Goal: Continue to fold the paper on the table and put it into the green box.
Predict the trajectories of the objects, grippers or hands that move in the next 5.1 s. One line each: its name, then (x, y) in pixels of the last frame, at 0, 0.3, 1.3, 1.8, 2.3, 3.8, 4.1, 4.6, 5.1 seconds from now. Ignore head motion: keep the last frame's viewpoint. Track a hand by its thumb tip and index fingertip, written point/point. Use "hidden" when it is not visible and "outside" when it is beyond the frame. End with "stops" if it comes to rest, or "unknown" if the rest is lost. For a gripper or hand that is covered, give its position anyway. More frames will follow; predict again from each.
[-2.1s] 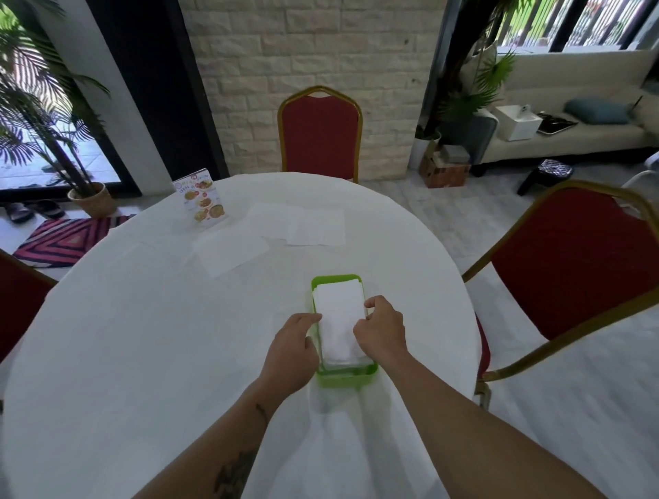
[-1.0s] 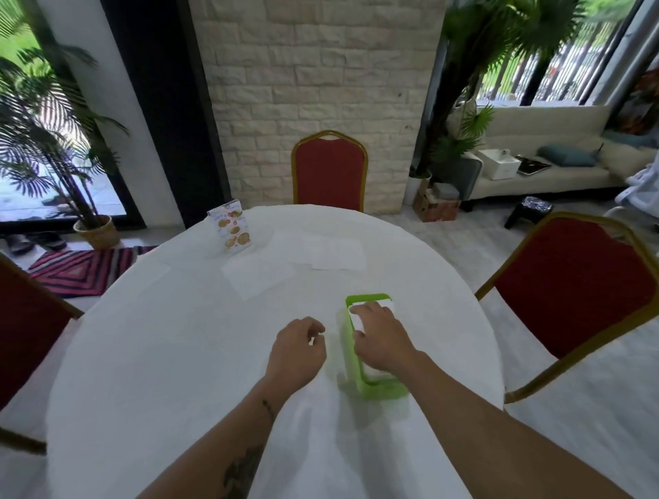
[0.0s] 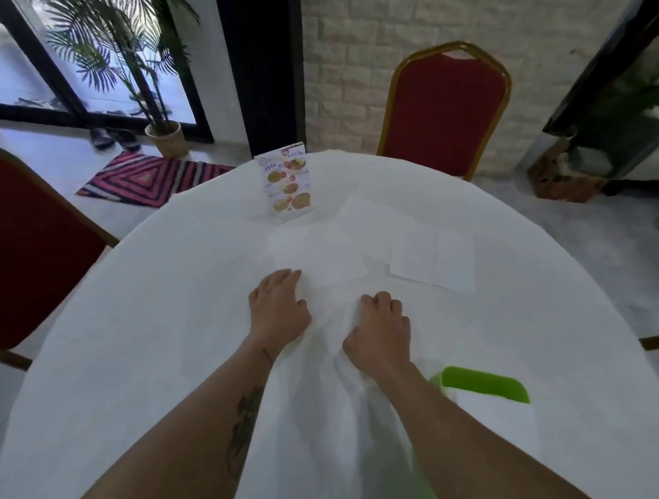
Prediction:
white paper napkin: (314, 256) (319, 271) (296, 381) (292, 392) (296, 405) (454, 433) (456, 443) stops
left hand: (301, 301)/(295, 271) (292, 299)/(294, 298) (245, 432)/(256, 413) (245, 462)/(272, 415) (239, 470)/(261, 415) outside/(475, 452) (452, 443)/(464, 410) (415, 305)/(416, 285) (410, 295)/(410, 264)
right hand: (361, 334)/(362, 315) (359, 322)/(369, 292) (300, 466)/(303, 414) (303, 421)/(304, 403) (311, 433)/(303, 447) outside/(503, 464) (529, 439)/(512, 389) (509, 304)/(506, 284) (483, 285)/(476, 276)

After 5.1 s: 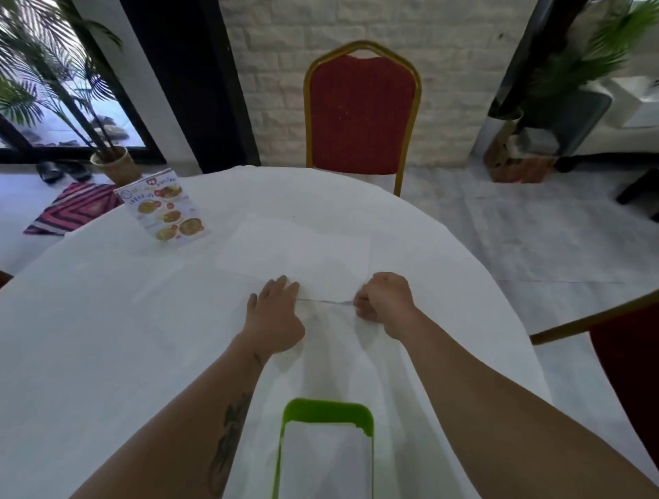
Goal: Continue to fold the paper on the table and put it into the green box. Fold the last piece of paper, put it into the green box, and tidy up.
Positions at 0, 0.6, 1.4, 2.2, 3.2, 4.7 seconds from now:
white paper napkin: (332, 268) (320, 287) (319, 290) (313, 310) (333, 444) (343, 462)
left hand: (292, 316)/(296, 282) (291, 310)/(302, 291) (294, 329)/(307, 303) (244, 374)/(259, 339) outside (264, 312)/(261, 276)
right hand: (367, 295)/(363, 287) (342, 301)/(337, 234) (327, 294)/(331, 289) (317, 327)/(319, 321) outside (320, 294)/(327, 268)

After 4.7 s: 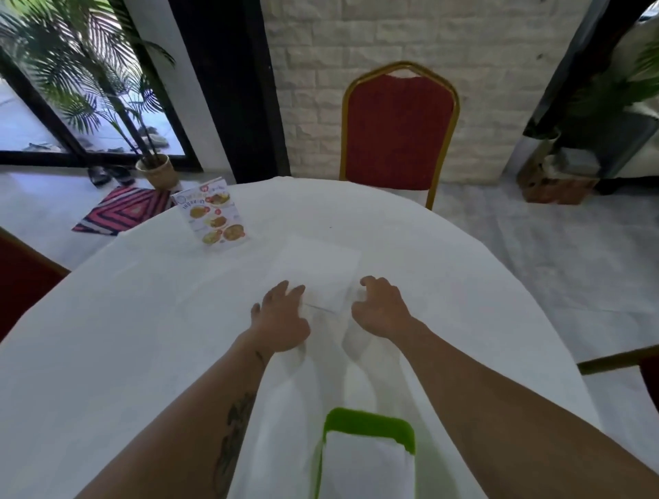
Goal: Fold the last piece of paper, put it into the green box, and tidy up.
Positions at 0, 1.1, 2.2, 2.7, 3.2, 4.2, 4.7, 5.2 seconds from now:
white paper napkin: (318, 272) (299, 286) (283, 287) (279, 286) (293, 341) outside outside outside
left hand: (301, 319)/(299, 283) (284, 332)/(291, 308) (271, 346)/(279, 314) (269, 345)/(277, 314) (249, 376)/(260, 334) outside outside outside/(308, 495)
right hand: (358, 305)/(363, 280) (340, 290)/(339, 270) (299, 298)/(301, 296) (297, 299)/(295, 303) (311, 331)/(301, 323) outside outside outside

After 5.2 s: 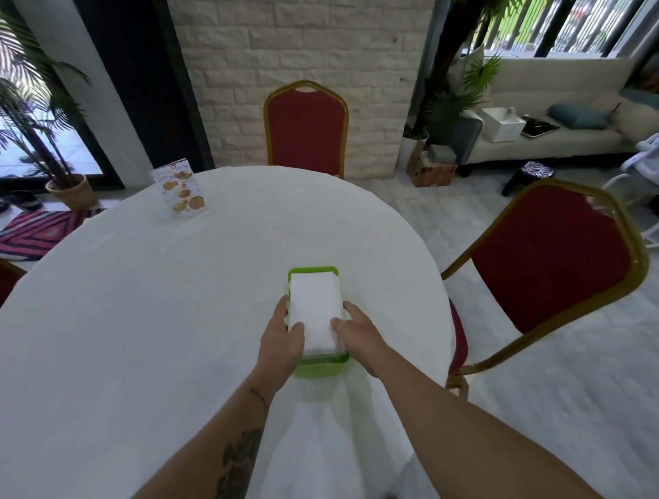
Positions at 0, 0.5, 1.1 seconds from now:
green plastic box of paper napkins: (317, 322) (362, 295) (394, 293)
white paper napkin: (315, 311) (375, 278) (412, 275)
left hand: (298, 324)/(286, 294) (368, 297)/(352, 268) (408, 292)/(393, 269)
right hand: (332, 320)/(341, 302) (388, 290)/(384, 275) (425, 288)/(425, 272)

